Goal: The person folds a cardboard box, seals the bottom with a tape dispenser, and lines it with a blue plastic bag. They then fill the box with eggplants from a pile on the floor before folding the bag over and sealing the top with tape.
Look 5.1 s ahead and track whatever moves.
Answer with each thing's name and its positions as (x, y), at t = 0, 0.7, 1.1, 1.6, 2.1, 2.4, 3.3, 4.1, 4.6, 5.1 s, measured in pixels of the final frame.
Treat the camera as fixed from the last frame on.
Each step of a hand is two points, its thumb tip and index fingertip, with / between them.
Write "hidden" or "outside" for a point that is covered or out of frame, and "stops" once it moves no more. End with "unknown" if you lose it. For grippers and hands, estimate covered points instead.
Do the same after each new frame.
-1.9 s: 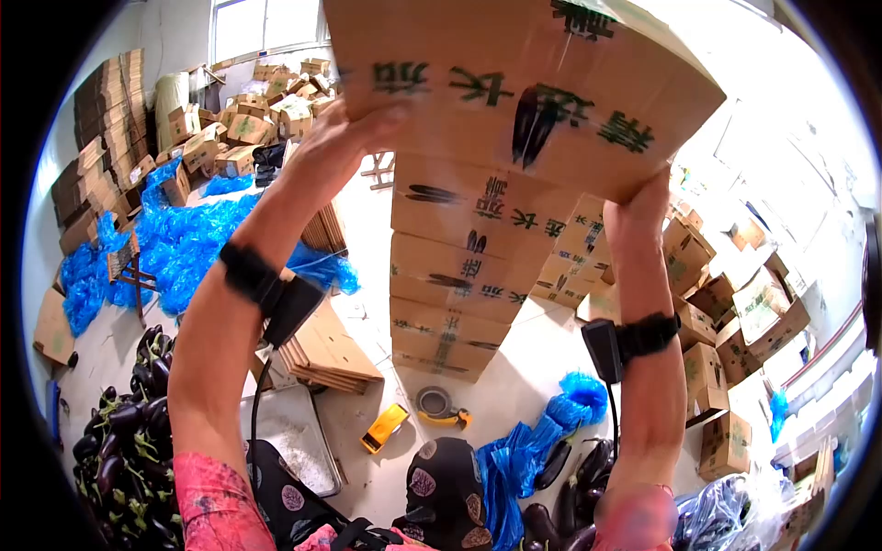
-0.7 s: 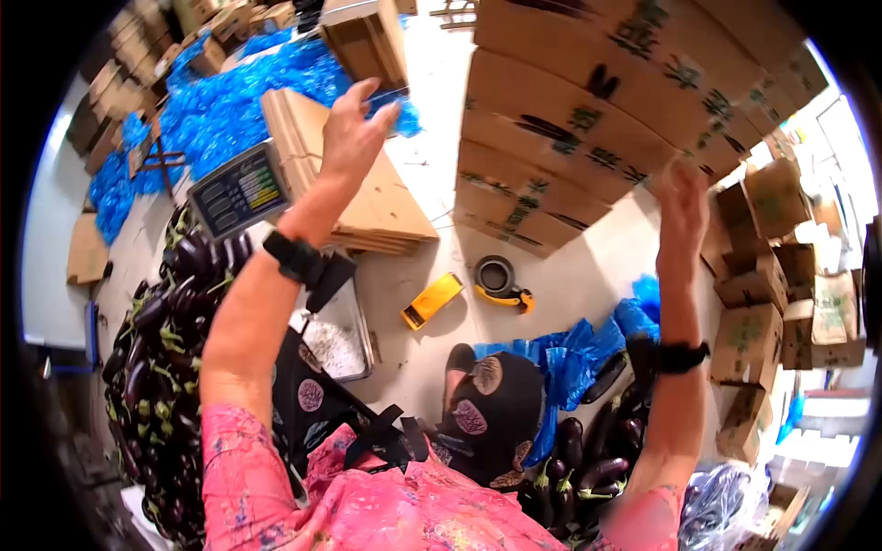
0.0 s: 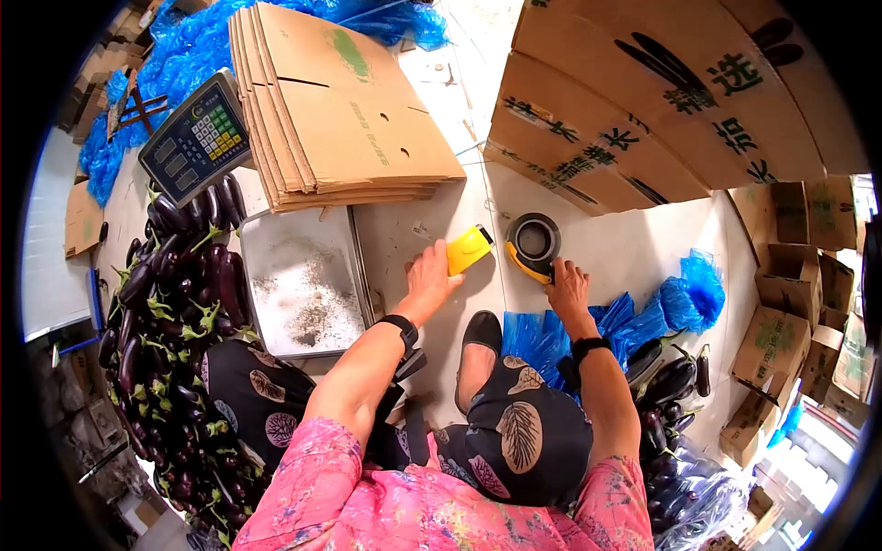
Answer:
large yellow tape dispenser: (466, 249) (442, 285) (426, 292) stops
slim yellow tape dispenser with grey roll: (532, 245) (552, 321) (546, 321) stops
folding cardboard box marked 5+: (356, 103) (356, 103) (356, 103) (266, 99) (297, 65) (232, 132) (326, 279) (361, 245) (358, 261) (353, 293)
bundle of flattened cardboard boxes: (276, 124) (276, 124) (276, 124) (263, 104) (259, 111) (245, 118) stops
left hand: (459, 278)/(441, 247) (426, 303)/(413, 274) (257, 171)/(230, 162) (271, 149)/(271, 131) (260, 154)/(208, 128) (388, 235)/(331, 176) (375, 341)/(372, 316) (387, 332)/(388, 319) (383, 345)/(386, 328) (380, 364)/(386, 353)
right hand: (549, 288)/(554, 267) (560, 361)/(564, 344) (552, 337)/(557, 322) (306, 201)/(304, 132) (376, 113)/(373, 74) (333, 252)/(340, 224) (396, 543)/(392, 522) (396, 491)/(397, 465) (400, 471)/(399, 446) (405, 471)/(407, 449)

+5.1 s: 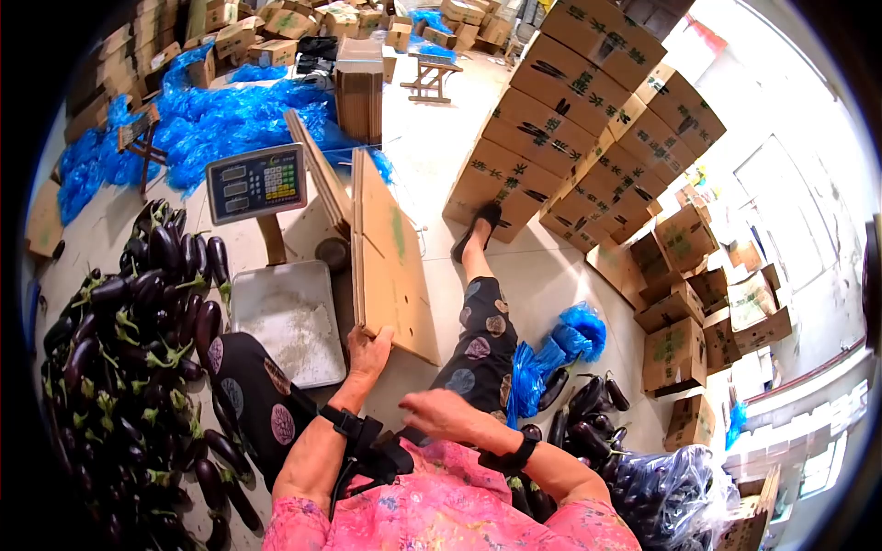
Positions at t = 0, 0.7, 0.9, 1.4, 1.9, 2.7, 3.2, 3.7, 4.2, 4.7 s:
folding cardboard box marked 5+: (391, 258) (382, 171) (362, 187) (357, 198) (365, 184) (416, 141) (195, 266) (222, 314) (224, 288) (212, 301)
bundle of flattened cardboard boxes: (320, 171) (320, 171) (320, 171) (320, 171) (320, 171) (305, 215) (239, 179) stops
left hand: (385, 329)/(385, 329) (408, 283)/(381, 245) (401, 277)/(381, 239) (333, 227)/(331, 223) (374, 212)/(379, 188) (296, 255)/(303, 241) (115, 248)/(128, 228) (175, 241)/(158, 236) (145, 290)/(141, 256) (184, 329)/(166, 279)
right hand: (405, 420)/(403, 405) (380, 220)/(403, 209) (382, 210)/(392, 207) (374, 227)/(378, 217) (388, 203)/(386, 201) (483, 146)/(485, 138) (301, 287)/(288, 262) (261, 324)/(269, 320) (312, 235)/(321, 241) (264, 241)/(257, 229)

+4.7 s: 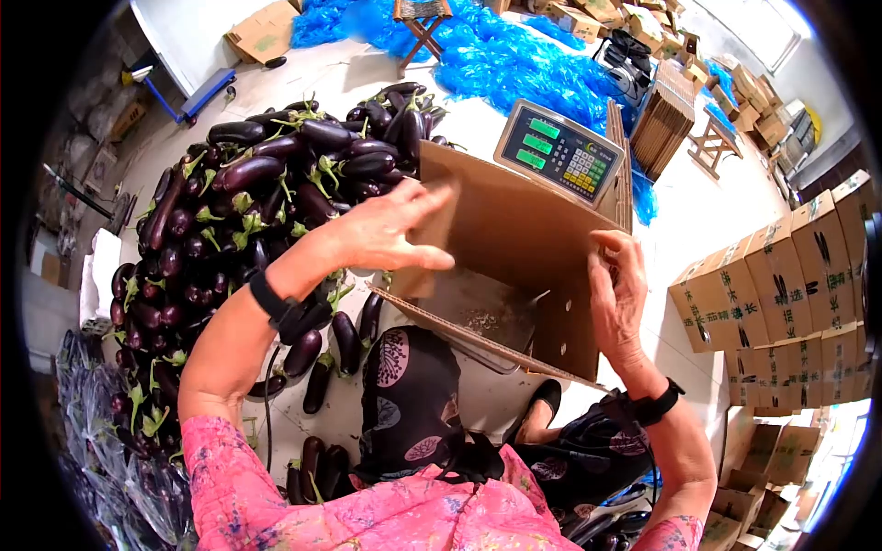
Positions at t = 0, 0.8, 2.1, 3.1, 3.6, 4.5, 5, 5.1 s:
large yellow tape dispenser: hidden hidden hidden (580, 364) (608, 369) (653, 286) (632, 270) (642, 264)
folding cardboard box marked 5+: (503, 269) (496, 241) (483, 271) (501, 269) (499, 276) (504, 278) (514, 286) (515, 288)
left hand: (440, 264)/(443, 192) (388, 217)/(389, 180) (443, 187)/(442, 185) (446, 180)/(443, 182) (443, 186)/(442, 185) (447, 191)/(449, 189) (474, 211)/(466, 197) (476, 213)/(469, 199)
right hand: (597, 258)/(597, 239) (470, 305)/(452, 259) (514, 295)/(528, 256) (548, 360)/(549, 359) (606, 394)/(615, 365) (662, 283)/(647, 278) (639, 273)/(626, 273) (652, 264)/(630, 265)

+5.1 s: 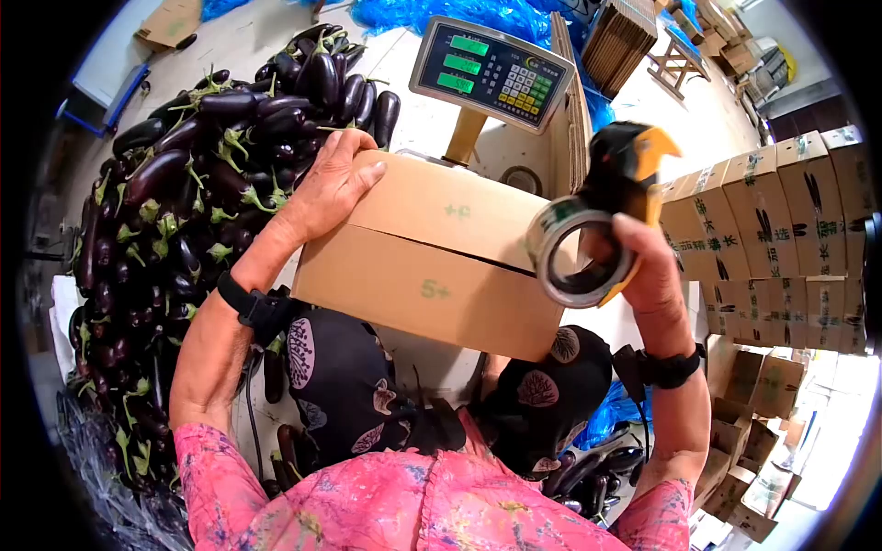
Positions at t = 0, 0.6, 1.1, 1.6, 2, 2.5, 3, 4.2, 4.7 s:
large yellow tape dispenser: (606, 218) (504, 205) (542, 238) (538, 246) (526, 232) (463, 215) (421, 217) (387, 215) (381, 218)
folding cardboard box marked 5+: (434, 255) (389, 258) (365, 261) (365, 261) (365, 261) (365, 261) (365, 261) (408, 261) (422, 256)
left hand: (376, 164)/(368, 147) (361, 156)/(360, 151) (389, 203)/(398, 198) (425, 245)/(420, 253) (402, 212)/(397, 217) (351, 190)/(326, 187) (241, 180)/(238, 191) (343, 226)/(339, 222) (340, 231)/(337, 226)
right hand: (621, 212)/(590, 210) (504, 263)/(492, 187) (511, 290)/(519, 230) (507, 300)/(511, 255) (496, 298)/(486, 256) (441, 277)/(444, 203) (435, 282)/(451, 194) (399, 260)/(412, 196) (389, 262)/(398, 197)

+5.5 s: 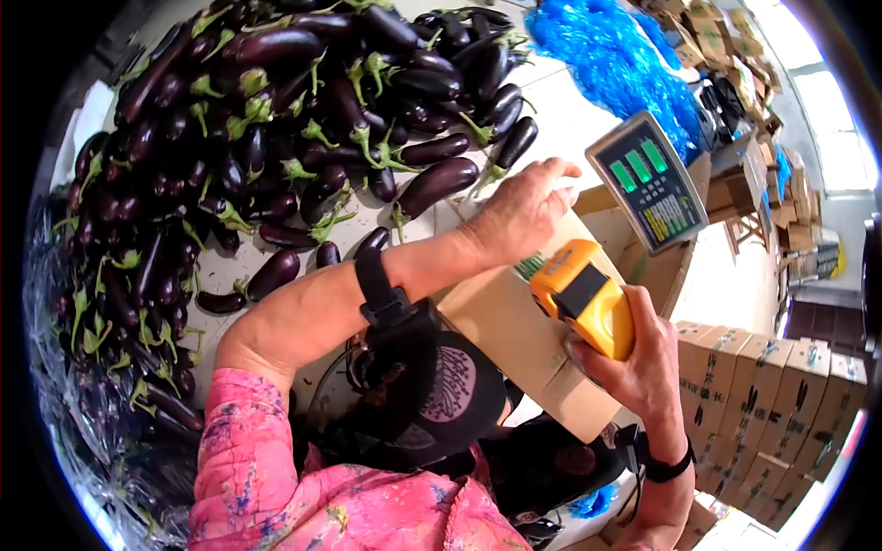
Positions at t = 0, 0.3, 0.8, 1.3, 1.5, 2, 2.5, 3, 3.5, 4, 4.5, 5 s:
large yellow tape dispenser: (583, 299) (576, 303) (614, 391) (580, 386) (563, 393) (587, 377) (550, 376) (557, 385) (563, 395) stops
folding cardboard box marked 5+: (521, 324) (541, 332) (571, 343) (582, 344) (577, 347) (572, 342) (569, 335) (520, 292) (613, 380) (553, 338) (525, 317) (527, 313)
left hand: (569, 193)/(571, 178) (583, 250)/(587, 209) (581, 261)/(588, 232) (589, 247)/(589, 222) (590, 244)/(588, 222) (592, 242)/(590, 220) (597, 243)/(588, 218) (532, 156)/(514, 151) (440, 171)/(427, 151) (551, 307)/(515, 245) (480, 247)/(495, 232) (489, 240)/(493, 241)
right hand: (587, 346)/(613, 304) (614, 372)/(643, 337) (637, 438)/(663, 407) (602, 420)/(627, 391) (584, 421)/(604, 400) (590, 383)/(596, 368) (569, 388)/(585, 382) (586, 333)/(565, 316) (690, 396)/(694, 359) (529, 414)/(571, 383) (625, 339)/(597, 330) (574, 326)/(561, 324)

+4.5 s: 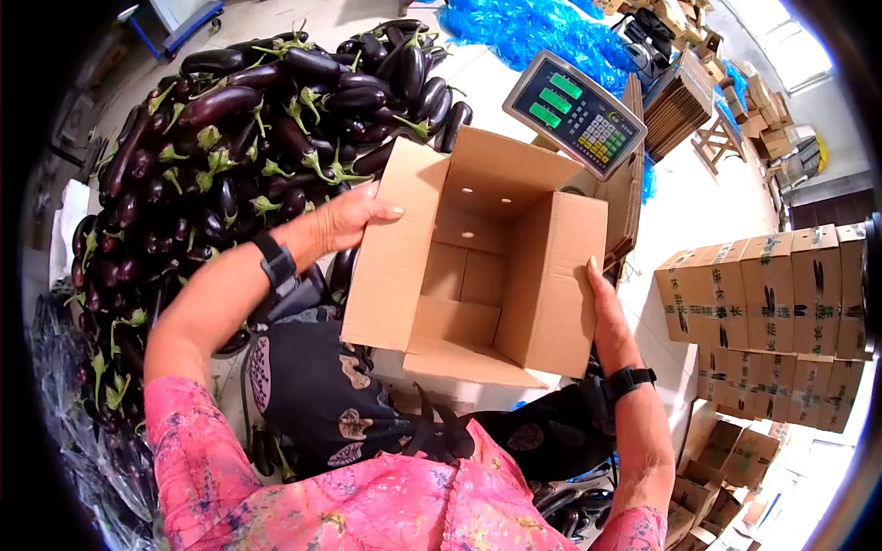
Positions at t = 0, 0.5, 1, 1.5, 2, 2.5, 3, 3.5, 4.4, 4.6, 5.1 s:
folding cardboard box marked 5+: (480, 262) (499, 271) (480, 259) (493, 270) stops
blue plastic bag: hidden hidden hidden hidden (555, 462) (557, 461) (686, 448) (650, 384) (566, 288) (550, 293) (556, 315)
left hand: (408, 204)/(425, 192) (438, 211)/(446, 214) (350, 280)/(330, 257) (307, 280)/(302, 277) (278, 259)/(273, 252) (285, 167)/(287, 160) (653, 460)/(687, 402) (556, 343)/(556, 334) (557, 319)/(552, 281) (540, 293)/(542, 294) (556, 311)/(560, 315)
right hand: (593, 259)/(567, 263) (555, 275)/(543, 278) (546, 250)/(575, 235) (675, 319)/(677, 313) (556, 473)/(555, 484) (569, 467)/(565, 471) (712, 453)/(711, 426) (752, 375)/(757, 350) (480, 393)/(461, 368) (499, 416)/(489, 394) (618, 326)/(587, 305)

